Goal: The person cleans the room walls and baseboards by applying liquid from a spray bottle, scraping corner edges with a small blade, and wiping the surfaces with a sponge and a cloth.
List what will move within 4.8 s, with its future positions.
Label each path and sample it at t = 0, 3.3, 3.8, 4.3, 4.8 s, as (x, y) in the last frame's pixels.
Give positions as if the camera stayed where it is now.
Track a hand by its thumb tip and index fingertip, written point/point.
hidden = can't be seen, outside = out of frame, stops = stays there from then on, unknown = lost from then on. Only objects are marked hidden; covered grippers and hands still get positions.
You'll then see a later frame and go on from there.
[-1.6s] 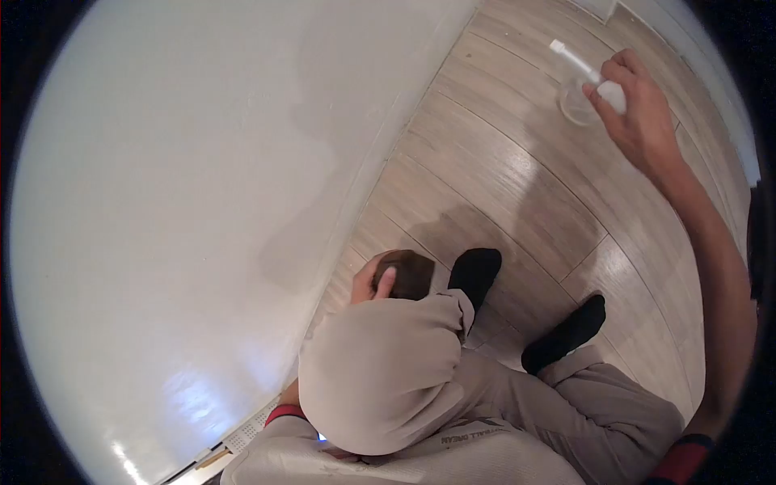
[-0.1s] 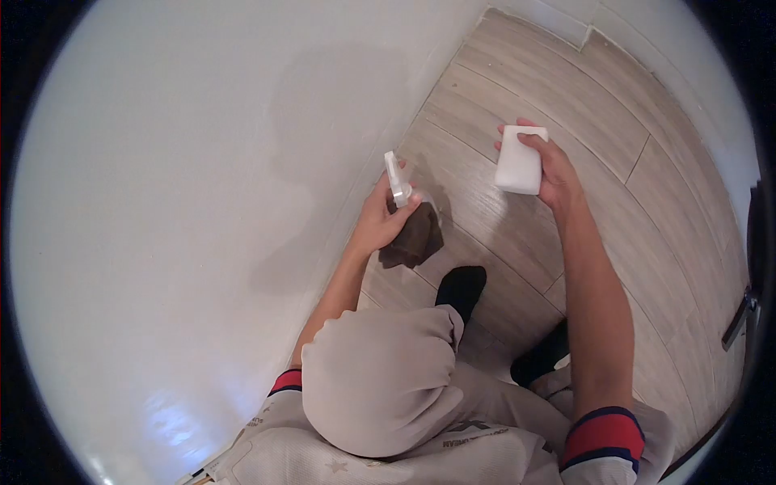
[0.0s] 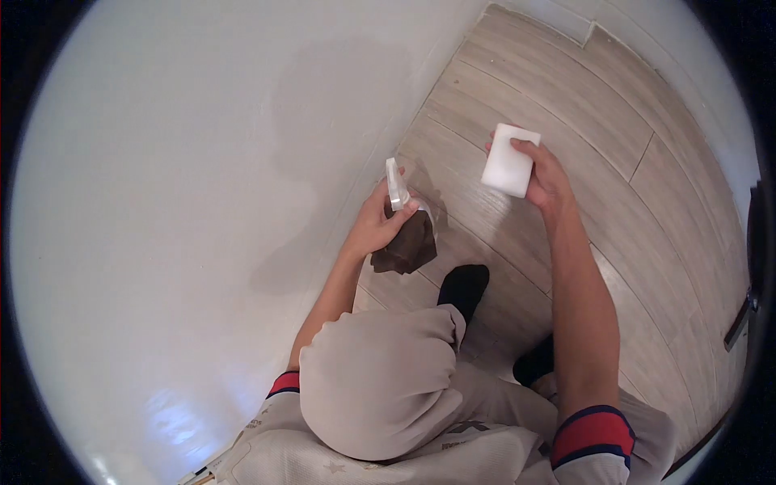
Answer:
clear spray bottle with white trigger: (403, 192) hidden hidden hidden (481, 175)
white sponge block: (510, 160) (314, 152) (348, 104) (441, 65) (582, 73)
dark brown cloth: (406, 242) hidden hidden hidden (472, 208)
right hand: (511, 142)/(504, 126) (315, 145)/(349, 120) (339, 119)/(357, 90) (439, 62)/(468, 59) (583, 61)/(598, 78)

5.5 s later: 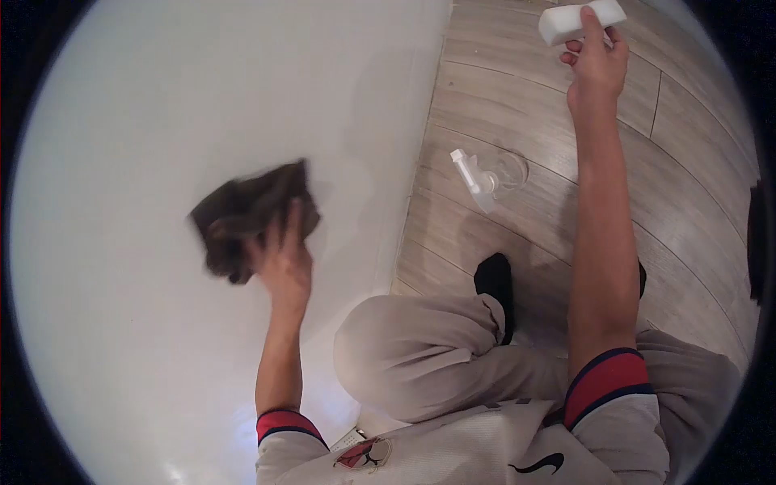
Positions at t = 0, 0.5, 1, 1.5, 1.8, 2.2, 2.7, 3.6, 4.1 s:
clear spray bottle with white trigger: (491, 178) (491, 178) (491, 178) (491, 178) (491, 178) (491, 178) (491, 178) (537, 21) (528, 0)
white sponge block: (581, 21) (608, 36) (570, 32) (509, 19) (607, 10) (667, 57) (590, 44) hidden (652, 36)
dark brown cloth: (252, 218) (404, 79) (369, 278) (240, 338) (258, 86) (371, 24) (391, 244) (505, 90) (501, 59)
left hand: (292, 236)/(298, 202) (419, 114)/(424, 93) (377, 300)/(381, 280) (276, 328)/(270, 307) (306, 113)/(314, 76) (394, 73)/(389, 60) (423, 234)/(416, 236) (532, 43)/(510, 16) (525, 12)/outside
right hand: (581, 11)/(598, 27) (619, 21)/(624, 33) (571, 26)/(585, 33) (503, 10)/(530, 13) outside/(624, 15) (687, 52)/(679, 61) (615, 22)/(606, 33) unknown

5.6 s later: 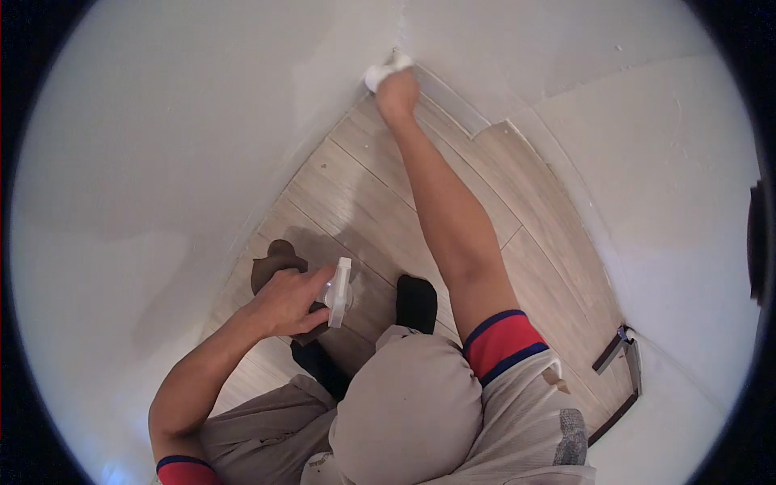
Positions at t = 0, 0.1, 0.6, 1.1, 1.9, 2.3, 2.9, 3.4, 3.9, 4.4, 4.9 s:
clear spray bottle with white trigger: (335, 292) (338, 294) (387, 290) (450, 314) (405, 295) (407, 259) (414, 253) stops
white sponge block: (388, 70) (369, 74) (564, 179) (564, 242) (580, 196) (550, 175) (583, 194) (582, 186) (635, 312) (643, 316) (641, 341)
dark brown cloth: (281, 276) (282, 277) (333, 274) (417, 285) (376, 264) (368, 250) (401, 67) (472, 134) (591, 241) (518, 152) (632, 285)
left hand: (335, 314)/(332, 271) (332, 316)/(335, 271) (372, 319)/(395, 273) (439, 338)/(470, 301) (398, 315)/(423, 277) (412, 291)/(419, 232) (409, 46)/(379, 33) (431, 79)/(432, 83) (588, 209)/(610, 203) (506, 125)/(506, 112) (631, 261)/(632, 261)
right hand: (387, 79)/(389, 79) (379, 77)/(378, 78) (573, 190)/(562, 177) (575, 249)/(570, 239) (583, 194)/(581, 190) (566, 181)/(556, 173) (598, 205)/(588, 194) (598, 199)/(586, 185) (639, 325)/(637, 310) (646, 329)/(645, 316) (643, 356)/(642, 344)

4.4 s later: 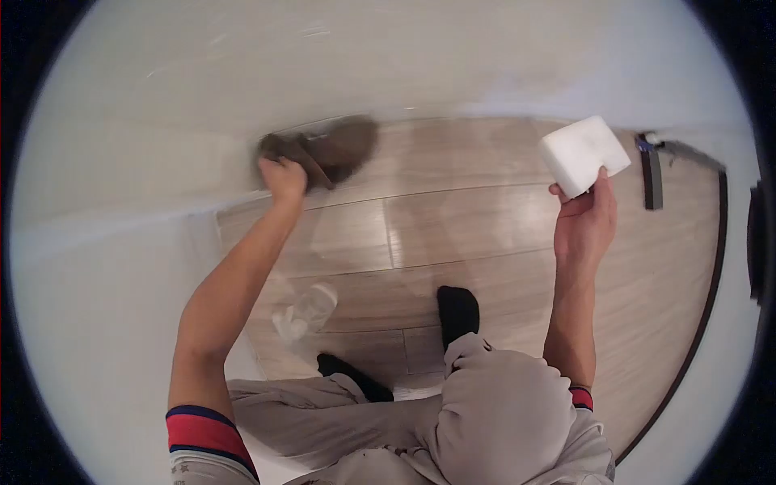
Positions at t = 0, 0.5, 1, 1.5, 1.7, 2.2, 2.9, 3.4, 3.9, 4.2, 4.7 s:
clear spray bottle with white trigger: (306, 313) (306, 313) (306, 313) (306, 313) (306, 313) (326, 313) outside hidden hidden hidden hidden
white sponge block: (584, 155) (633, 172) (609, 173) (695, 174) hidden outside (607, 447) hidden hidden hidden hidden
dark brown cloth: (320, 153) (556, 118) (295, 187) (261, 358) (253, 340) (321, 359) hidden hidden hidden hidden hidden
left hand: (283, 157)/(276, 148) (519, 101)/(525, 96) (237, 189)/(264, 141) (285, 345)/(279, 283) (272, 338)/(270, 264) (332, 353)/(324, 301) unknown
right hand: (605, 170)/(591, 152) (651, 191)/(639, 173) (622, 188)/(614, 175) (720, 197)/(694, 141) unknown

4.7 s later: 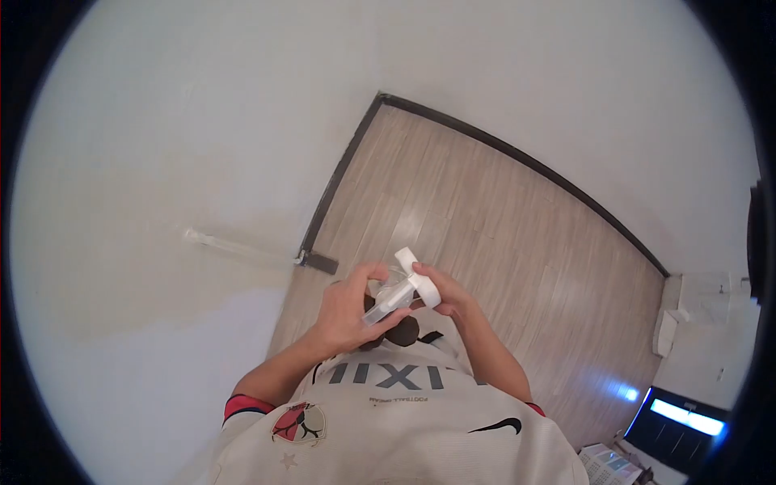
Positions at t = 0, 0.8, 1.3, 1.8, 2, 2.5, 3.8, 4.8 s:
clear spray bottle with white trigger: (390, 297) (357, 147) (346, 152) (344, 187) (353, 201) (358, 206) (359, 198) (360, 199)
white sponge block: (418, 276) (392, 134) (378, 119) (347, 108) (346, 111) (341, 120) (338, 127) (330, 130)
dark brown cloth: (394, 329) (369, 143) (359, 163) (359, 183) (367, 194) stops
left hand: (403, 314)/(387, 277) (364, 140)/(354, 134) (355, 148)/(346, 149) (349, 179)/(337, 179) (353, 193)/(341, 195) (360, 196)/(346, 201) (361, 188)/(349, 190) (363, 190)/(353, 188)
right hand: (416, 261)/(402, 267) (386, 130)/(386, 136) (378, 113)/(378, 113) (347, 110)/(352, 100) (343, 115)/(348, 105) (336, 128)/(341, 119) (334, 136)/(339, 126) (329, 138)/(330, 129)

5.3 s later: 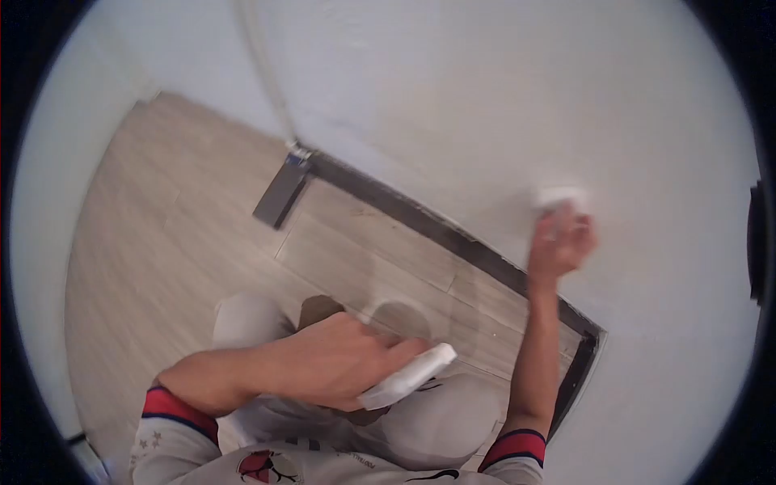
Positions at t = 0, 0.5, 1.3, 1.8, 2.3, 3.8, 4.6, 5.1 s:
clear spray bottle with white trigger: (405, 358) (425, 378) (322, 387) (292, 331) (292, 349) (295, 372) (306, 338) (350, 269)
white sponge block: (560, 202) (480, 180) (259, 211) (269, 185) (245, 217) (365, 193) (434, 259) (514, 348)
dark brown cloth: (333, 321) (330, 326) (267, 336) (244, 327) (237, 332) (250, 334) (241, 307) (339, 293)
left hand: (389, 388)/(423, 344) (388, 390)/(410, 360) (310, 395)/(316, 366) (285, 352)/(289, 319) (285, 374)/(288, 329) (287, 386)/(289, 367) (288, 340)/(309, 297) (356, 280)/(353, 245)
right hand: (542, 213)/(555, 196) (493, 205)/(472, 176) (268, 223)/(259, 200) (271, 204)/(265, 187) (253, 226)/(245, 213) (368, 202)/(363, 182) (429, 268)/(433, 227) (512, 346)/(528, 328)

